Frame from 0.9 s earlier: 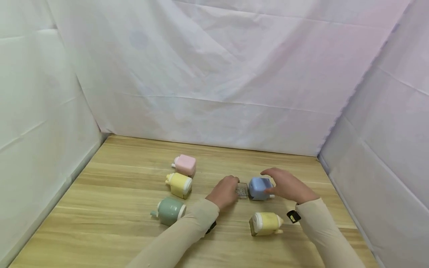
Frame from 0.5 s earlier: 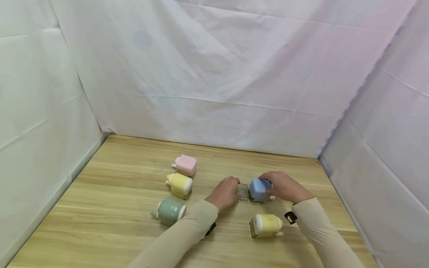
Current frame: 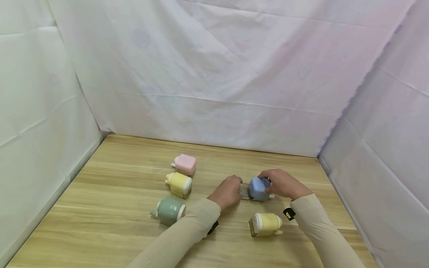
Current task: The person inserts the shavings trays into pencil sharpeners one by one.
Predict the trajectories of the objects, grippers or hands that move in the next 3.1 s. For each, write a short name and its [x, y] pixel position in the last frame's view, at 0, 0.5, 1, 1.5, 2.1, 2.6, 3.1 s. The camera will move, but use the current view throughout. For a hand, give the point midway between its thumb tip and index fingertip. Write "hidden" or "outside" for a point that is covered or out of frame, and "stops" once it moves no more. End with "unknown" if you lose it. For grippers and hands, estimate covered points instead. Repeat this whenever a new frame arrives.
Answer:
left hand: [240, 191] [244, 192] [250, 192] [250, 191] [234, 192] [238, 196] unknown

